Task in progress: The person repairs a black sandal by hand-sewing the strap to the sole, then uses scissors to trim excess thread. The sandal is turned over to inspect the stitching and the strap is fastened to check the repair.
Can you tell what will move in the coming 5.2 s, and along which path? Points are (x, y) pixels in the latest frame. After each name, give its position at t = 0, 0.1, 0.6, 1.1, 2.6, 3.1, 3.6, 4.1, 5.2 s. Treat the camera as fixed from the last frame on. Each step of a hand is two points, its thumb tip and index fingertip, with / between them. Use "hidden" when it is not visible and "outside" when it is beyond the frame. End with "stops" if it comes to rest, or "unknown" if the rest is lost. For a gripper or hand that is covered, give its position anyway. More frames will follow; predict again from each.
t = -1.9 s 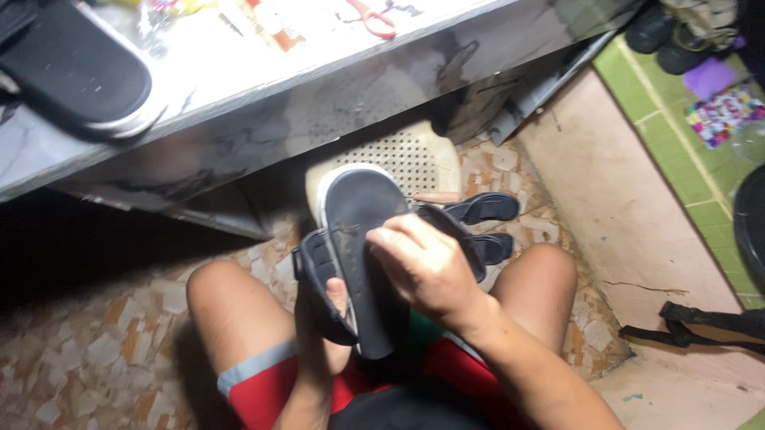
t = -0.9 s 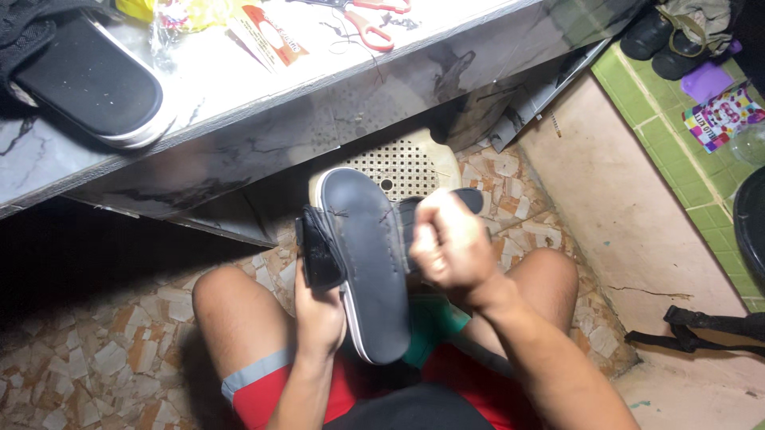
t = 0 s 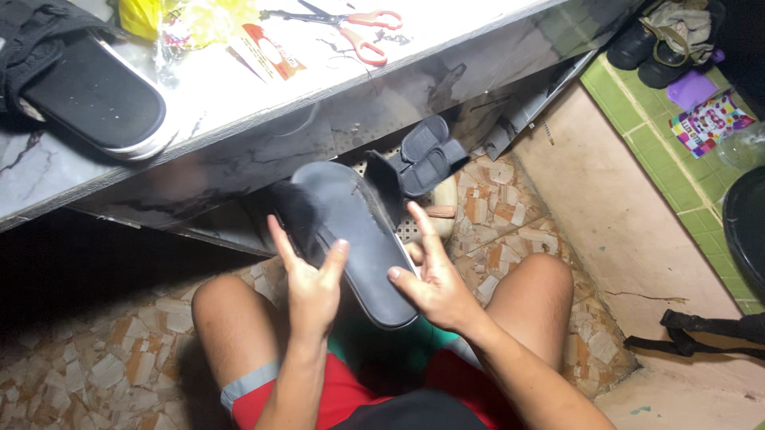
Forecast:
black strap sandal with white sole: (361, 242) (365, 241) (371, 249) (371, 255) (370, 236) (364, 244) (356, 255) (352, 255) (381, 237)
left hand: (338, 238)/(278, 212) (345, 249)/(252, 216) (360, 272)/(366, 243) (366, 258)/(364, 253) (351, 294)/(307, 229) (381, 332)/(383, 320) (387, 342)/(387, 324) (383, 331)/(379, 318) (375, 330)/(362, 331)
right hand: (391, 272)/(412, 207) (398, 270)/(414, 208) (403, 280)/(405, 225) (398, 283)/(390, 240) (418, 280)/(432, 266) (415, 286)/(430, 283) (419, 292)/(433, 286) (412, 302)/(429, 300) (415, 292)/(436, 291)

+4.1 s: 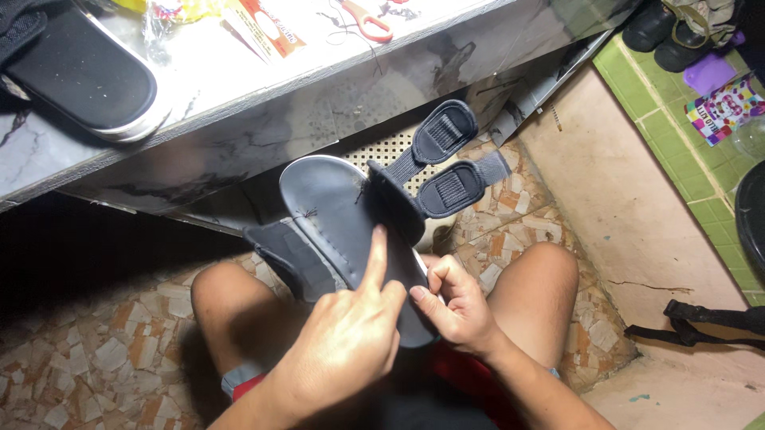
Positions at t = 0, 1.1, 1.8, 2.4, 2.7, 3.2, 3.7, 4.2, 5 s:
black strap sandal with white sole: (355, 245) (384, 227) (377, 230) (373, 240) (372, 241) (366, 214) (355, 242) (374, 239) (389, 235)
left hand: (386, 323)/(382, 311) (378, 322)/(365, 324) (379, 298)/(367, 304) (342, 331)/(338, 321) (352, 316)/(345, 307) (411, 238)/(378, 209) (339, 251)/(346, 241) (356, 263)/(367, 252) (345, 266)/(348, 240)
right hand: (416, 294)/(433, 292) (419, 284)/(440, 283) (421, 296)/(443, 294) (421, 297)/(441, 298) (418, 294)/(440, 294) (400, 288)/(415, 270) (389, 265)/(420, 198) (387, 264)/(419, 193) (392, 285)/(456, 193)

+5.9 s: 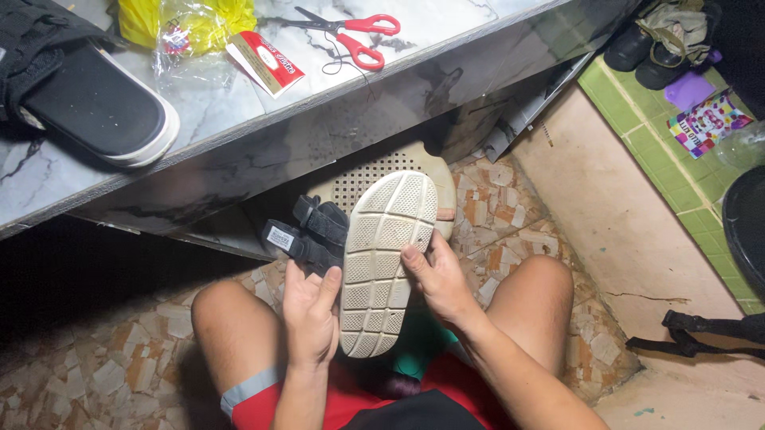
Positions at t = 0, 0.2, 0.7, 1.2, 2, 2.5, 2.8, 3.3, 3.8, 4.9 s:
black strap sandal with white sole: (385, 260) (376, 259) (379, 265) (396, 279) (363, 276) (366, 273) (367, 273) (373, 276) (358, 268) (353, 276)
left hand: (338, 268)/(317, 231) (335, 271)/(304, 238) (356, 313)/(353, 300) (339, 299)/(310, 260) (318, 270)/(319, 262) (324, 281)/(324, 266) (331, 293)/(326, 269) (346, 296)/(337, 269) (326, 284)/(313, 248) (301, 284)/(314, 251)
right hand: (406, 248)/(402, 224) (400, 254)/(409, 218) (380, 319)/(407, 247) (428, 325)/(407, 267) (417, 248)/(406, 240) (415, 254)/(401, 243) (399, 267)/(395, 258) (404, 262)/(400, 255) (401, 261)/(406, 244) (405, 289)/(406, 247)

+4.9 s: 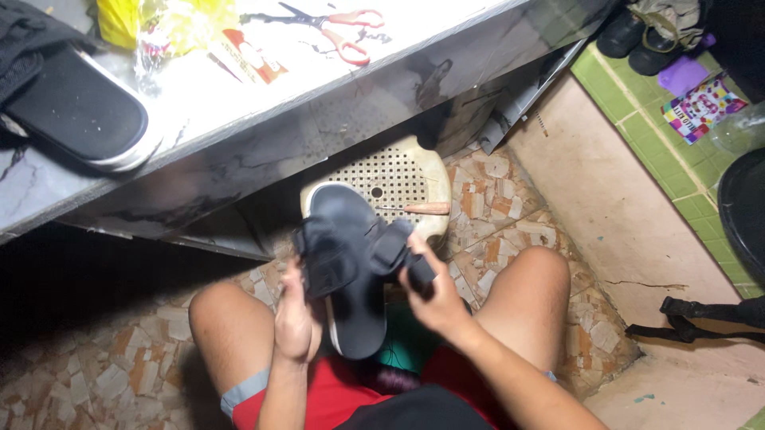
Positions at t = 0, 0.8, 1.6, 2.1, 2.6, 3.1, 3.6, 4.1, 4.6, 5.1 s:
black strap sandal with white sole: (350, 268) (339, 272) (284, 169) (227, 79) (221, 73) (187, 78) (147, 42) (133, 65) stops
black strap sandal with white sole: (43, 81) (43, 81) (43, 81) (43, 81) (32, 70) outside (73, 248) (144, 253) (277, 242) (377, 231)
left hand: (298, 276)/(311, 242) (321, 272)/(295, 239) (262, 180)/(245, 144) (181, 118)/(130, 72) (123, 98)/(24, 66) (123, 280)/outside (183, 324)/(47, 272) (228, 322)/(122, 263) (313, 316)/(234, 266) (366, 288)/(344, 238)
right hand: (403, 279)/(404, 237) (365, 340)/(385, 255) (346, 243)/(344, 196) (290, 150)/(286, 96) (282, 137)/(276, 86) (242, 150)/(254, 74) (228, 147)/(239, 79) (259, 147)/(273, 101) (330, 263)/(347, 164) (387, 262)/(428, 174)

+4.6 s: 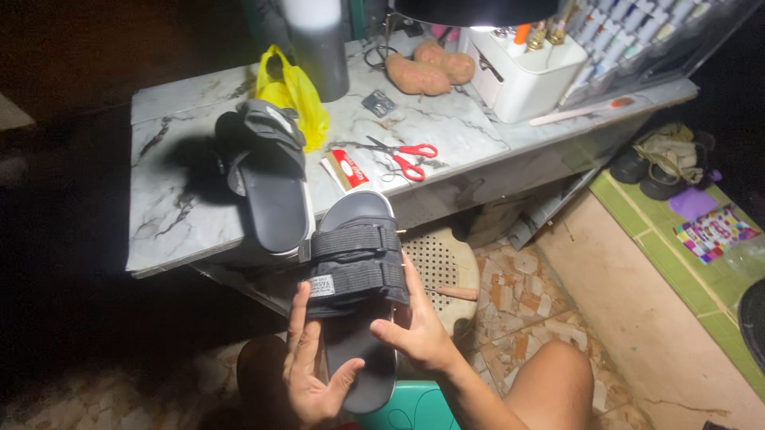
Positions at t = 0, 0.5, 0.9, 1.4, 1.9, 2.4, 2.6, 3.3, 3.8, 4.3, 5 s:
black strap sandal with white sole: (356, 293) (423, 299) (417, 331) (444, 324) (415, 321) (414, 313) (415, 308) (423, 312) (416, 312) (416, 317) (423, 312)
left hand: (364, 363)/(319, 311) (402, 352)/(388, 308) (431, 378)/(415, 339) (430, 396)/(434, 355) (401, 340)/(382, 298) (424, 368)/(415, 343) (430, 366)/(410, 333) (387, 324)/(379, 303) (390, 335)/(376, 313) (384, 325)/(393, 313) (383, 319)/(391, 309)
right hand: (379, 323)/(395, 253) (421, 330)/(453, 264) (416, 370)/(452, 312) (455, 348)/(450, 322) (429, 361)/(434, 313) (423, 341)/(430, 313) (418, 342)/(429, 311) (428, 343)/(430, 308) (439, 336)/(426, 305) (438, 314)/(438, 289) (416, 359)/(410, 349)

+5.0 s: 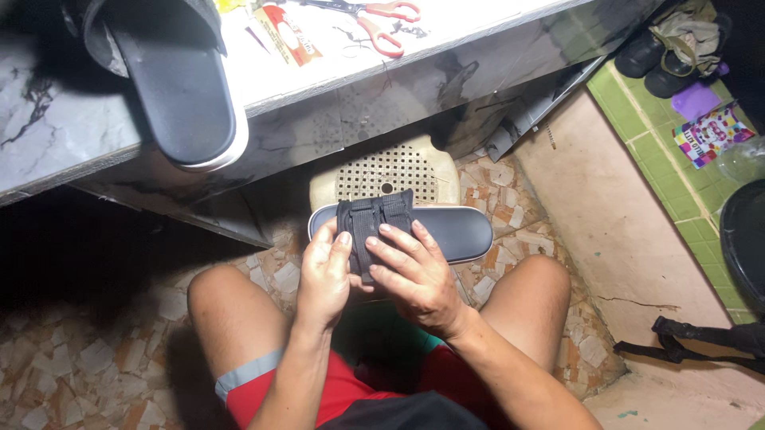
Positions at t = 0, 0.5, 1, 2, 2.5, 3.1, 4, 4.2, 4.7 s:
black strap sandal with white sole: (392, 234) (391, 234) (403, 266) (373, 236) (371, 246) (372, 300) (374, 296) (376, 291) (384, 273)
left hand: (345, 235)/(355, 223) (352, 245)/(360, 246) (360, 264)/(373, 259) (338, 255)/(345, 250) (347, 247)/(362, 239) (355, 252)/(354, 235) (361, 288)/(356, 276) (354, 286)/(350, 276) (376, 282)/(366, 269)
right hand: (383, 281)/(376, 271) (394, 241)/(394, 236) (409, 187)/(406, 182) (366, 283)/(376, 255) (376, 281)/(374, 258) (374, 286)/(362, 253) (383, 292)/(373, 258) (385, 284)/(382, 249) (382, 290)/(375, 258)

